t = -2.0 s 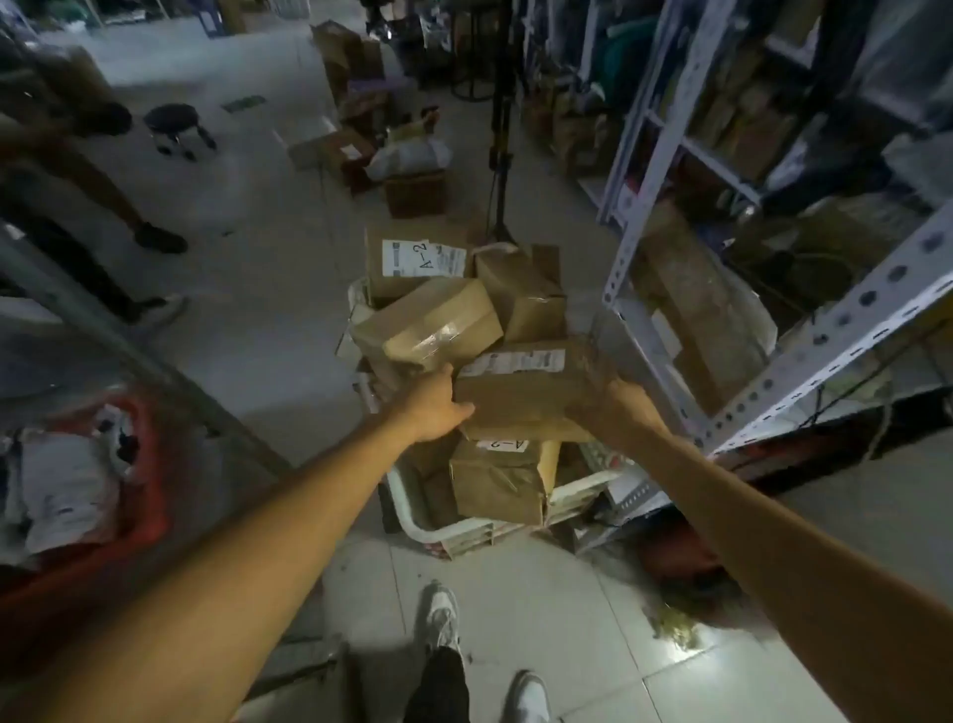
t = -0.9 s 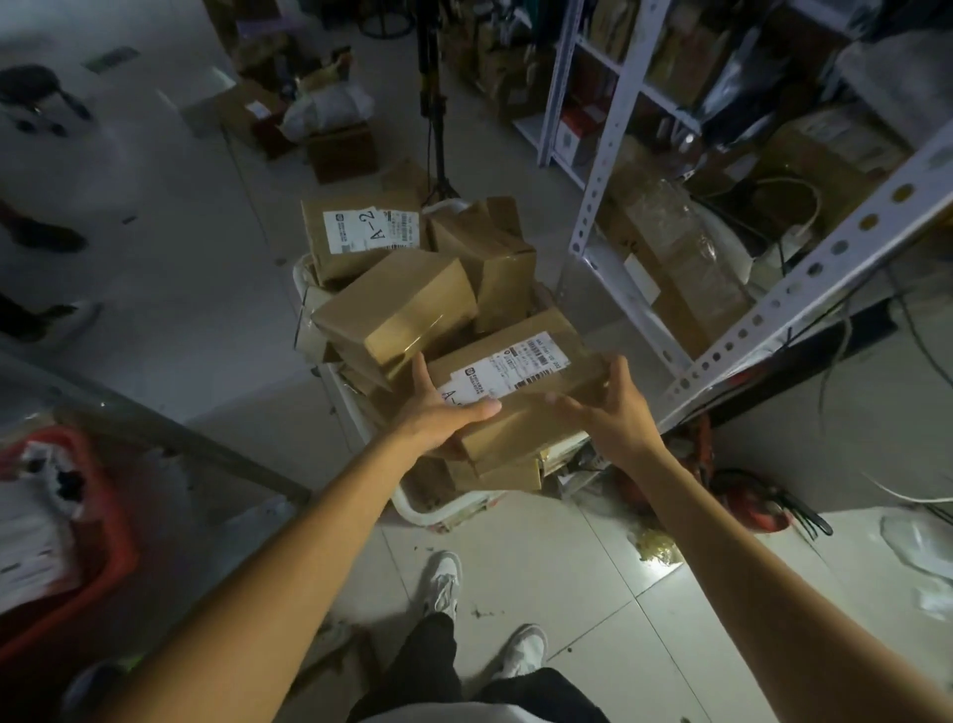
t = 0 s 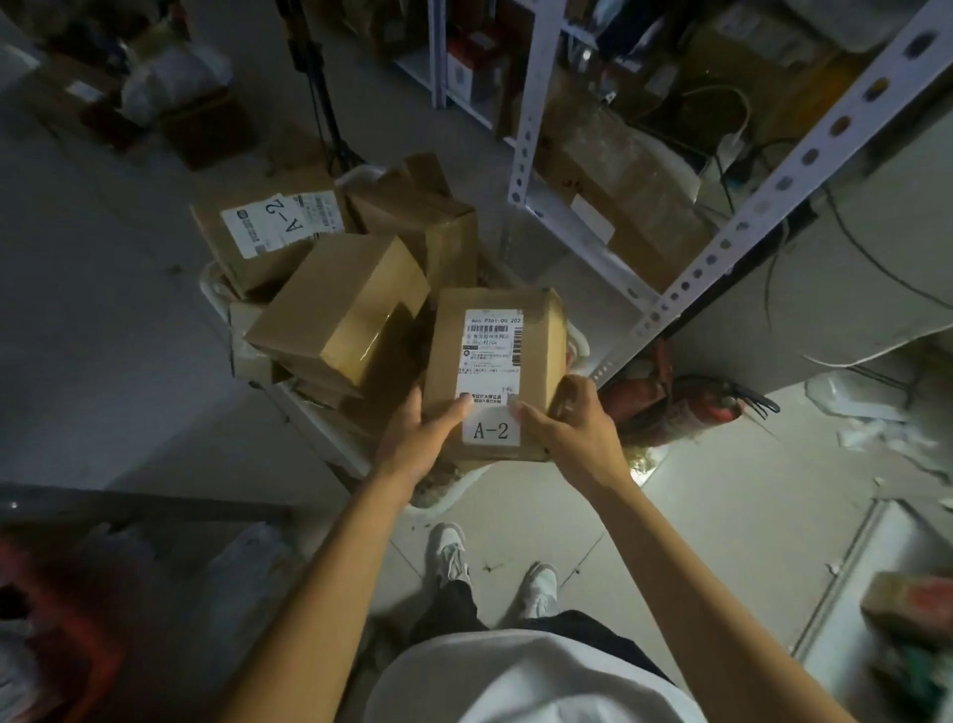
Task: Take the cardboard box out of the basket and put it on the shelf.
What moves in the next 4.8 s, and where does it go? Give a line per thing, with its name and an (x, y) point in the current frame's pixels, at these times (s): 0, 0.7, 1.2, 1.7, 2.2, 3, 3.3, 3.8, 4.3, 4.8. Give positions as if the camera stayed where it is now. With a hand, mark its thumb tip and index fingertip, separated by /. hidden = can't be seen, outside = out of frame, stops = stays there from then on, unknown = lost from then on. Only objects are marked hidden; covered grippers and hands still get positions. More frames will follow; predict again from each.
cardboard box with A-2 label: (493, 373) (650, 396) outside outside outside outside outside outside outside outside
left hand: (470, 396)/(449, 378) (671, 459)/(649, 407) outside outside outside outside outside outside outside outside
right hand: (513, 401)/(551, 382) (729, 477)/(765, 438) outside outside outside outside outside outside outside outside

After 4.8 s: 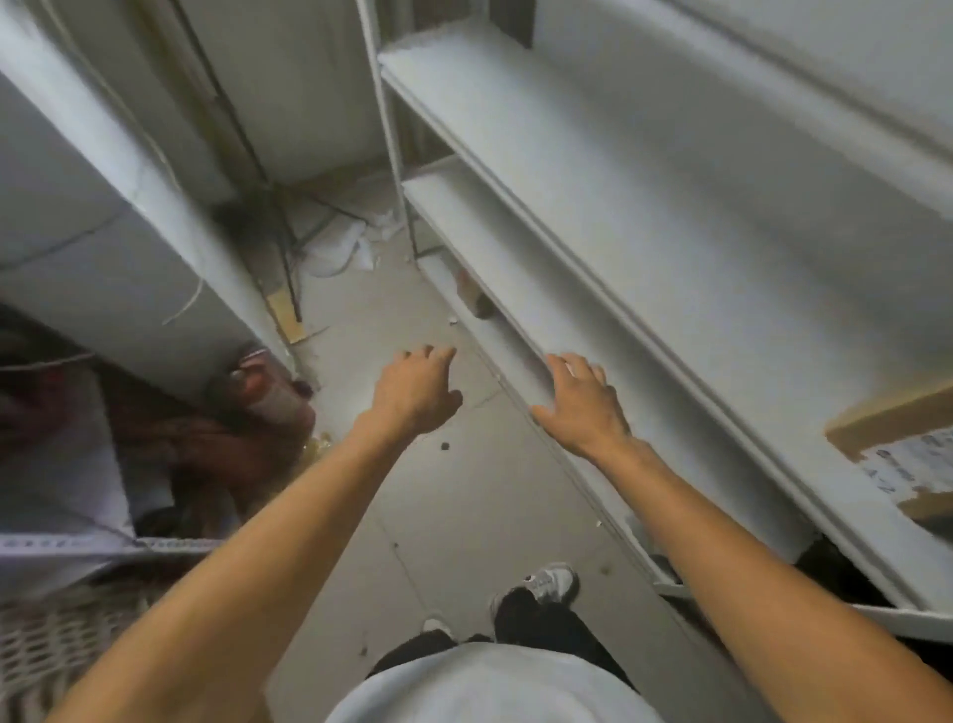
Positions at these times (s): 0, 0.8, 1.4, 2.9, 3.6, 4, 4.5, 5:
cardboard box with A-2 label: hidden outside outside outside outside outside outside (292, 361)
left hand: (459, 391)/(450, 348) outside outside outside outside outside (32, 651)/outside (286, 411)/(258, 340)
right hand: (532, 404)/(549, 356) outside outside outside outside outside (75, 625)/(110, 530) (312, 417)/(367, 361)

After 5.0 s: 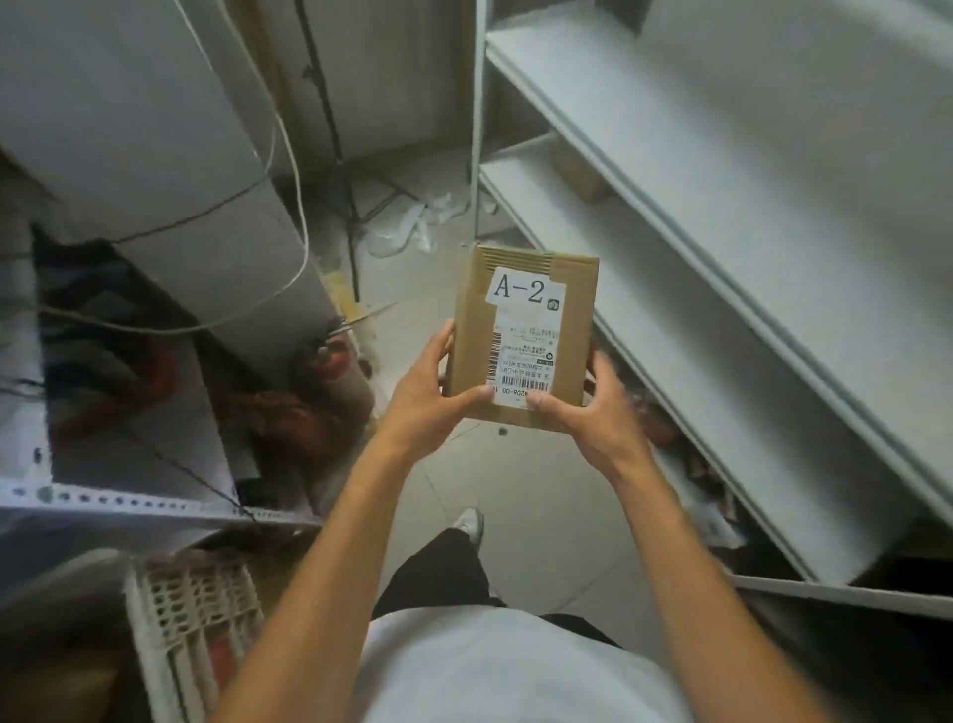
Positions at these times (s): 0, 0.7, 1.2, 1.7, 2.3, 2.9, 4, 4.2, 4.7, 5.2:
cardboard box with A-2 label: (521, 337) (836, 308) outside outside outside outside hidden hidden hidden hidden
left hand: (497, 386)/(463, 315) (776, 325)/(776, 276) (905, 346)/(945, 286) (914, 360)/(944, 305) (926, 372)/outside (810, 332)/(814, 301) (217, 665)/(153, 675) outside outside outside
right hand: (524, 393)/(562, 341) (812, 358)/(861, 343) (936, 374)/outside (949, 387)/outside outside (864, 372)/(892, 344) (269, 569)/(211, 532) (150, 672)/(66, 646) outside outside

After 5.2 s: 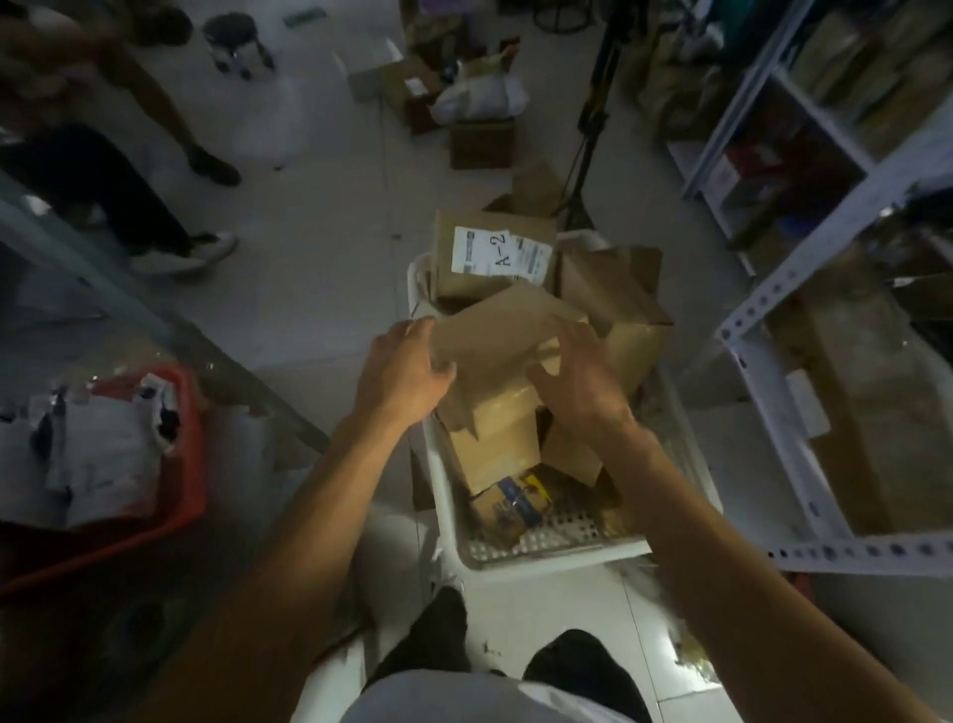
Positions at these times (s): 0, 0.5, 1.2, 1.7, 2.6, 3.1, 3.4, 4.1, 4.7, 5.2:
cardboard box with A-2 label: (496, 256) (496, 250) (507, 200) (517, 234) (583, 390) (711, 501) (864, 697) hidden hidden hidden
left hand: (453, 358)/(435, 318) (454, 278)/(436, 244) (468, 239)/(445, 187) (466, 259)/(437, 216) (553, 452)/(501, 349) (614, 569)/(604, 457) (732, 711)/(718, 592) unknown
right hand: (527, 362)/(548, 320) (536, 262)/(556, 241) (534, 210)/(594, 170) (567, 246)/(621, 213) (598, 487)/(619, 412) (689, 595)/(717, 519) outside/(832, 698) unknown

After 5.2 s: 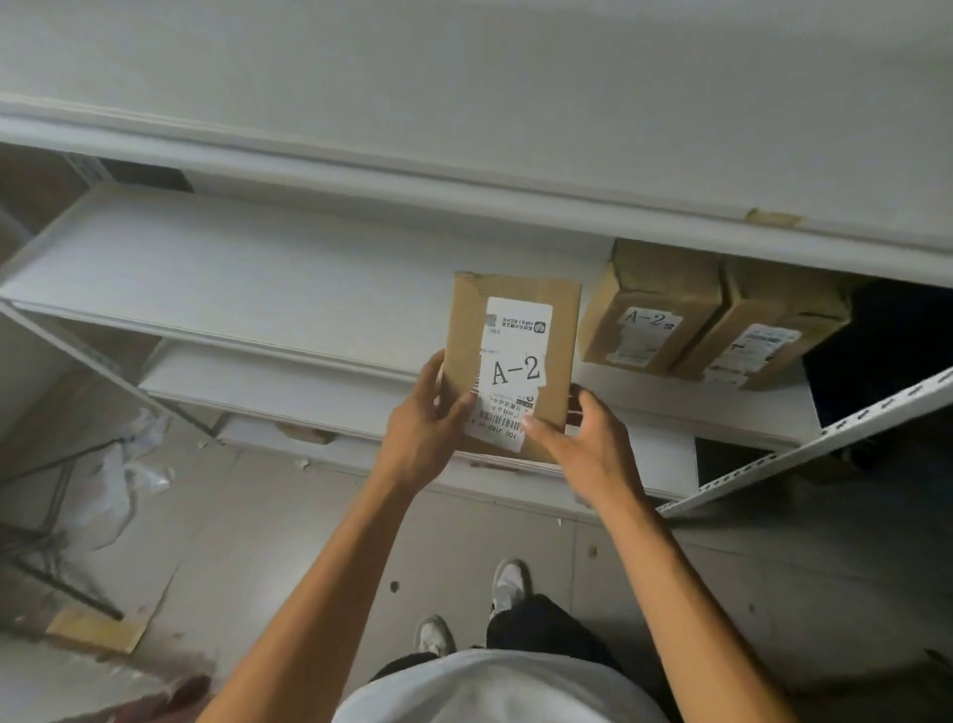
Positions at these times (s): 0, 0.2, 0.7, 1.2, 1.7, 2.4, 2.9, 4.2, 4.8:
cardboard box with A-2 label: (511, 367) (540, 326) (552, 302) (549, 292) (546, 287) (546, 287) hidden hidden hidden
left hand: (473, 394)/(452, 350) (496, 364)/(478, 313) (517, 341)/(504, 309) (533, 355)/(511, 316) (540, 361)/(540, 318) (369, 432)/(337, 394) outside unknown
right hand: (521, 418)/(545, 389) (540, 382)/(558, 363) (552, 365)/(574, 349) (549, 363)/(576, 326) (555, 373)/(580, 333) (417, 406)/(405, 360) outside/(110, 711) unknown

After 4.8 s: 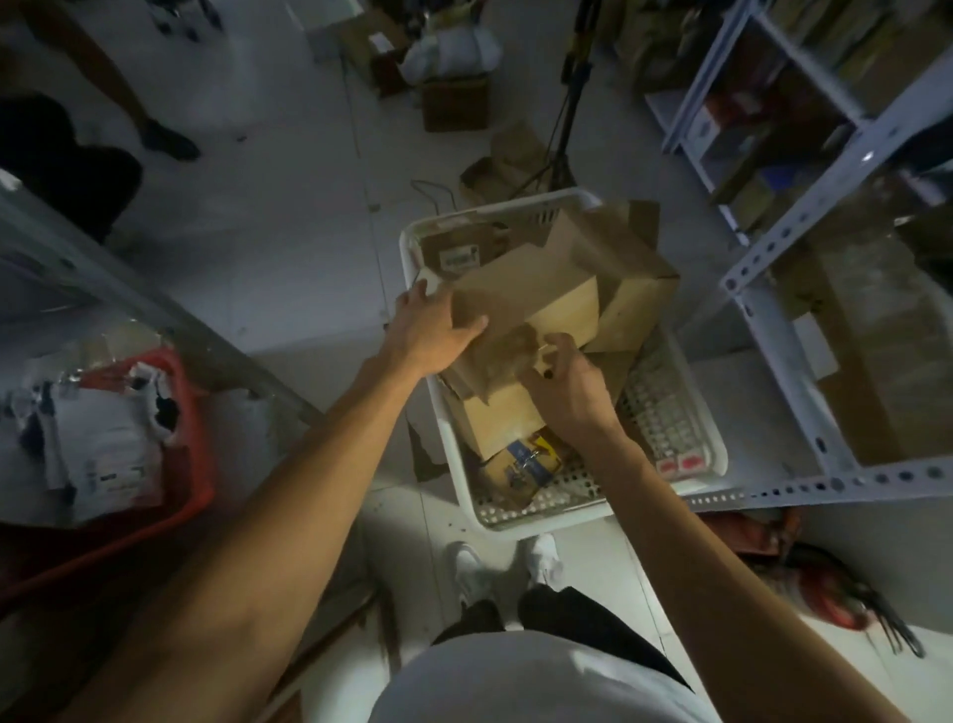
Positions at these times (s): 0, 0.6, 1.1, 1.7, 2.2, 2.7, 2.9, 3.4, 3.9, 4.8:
cardboard box with A-2 label: (518, 316) (520, 321) (537, 306) (525, 362) (515, 347) (530, 345) (548, 351) (743, 521) outside hidden
left hand: (486, 319)/(457, 277) (499, 340)/(468, 310) (544, 363)/(487, 304) (465, 363)/(493, 372) (502, 390)/(473, 366) (524, 391)/(472, 339) (541, 406)/(484, 336) (685, 564)/(651, 442) outside unknown
right hand: (523, 365)/(547, 340) (545, 369)/(539, 341) (549, 350)/(559, 342) (569, 359)/(516, 369) (560, 353)/(557, 320) (564, 370)/(555, 334) (577, 383)/(568, 353) (749, 571)/(757, 543) outside unknown

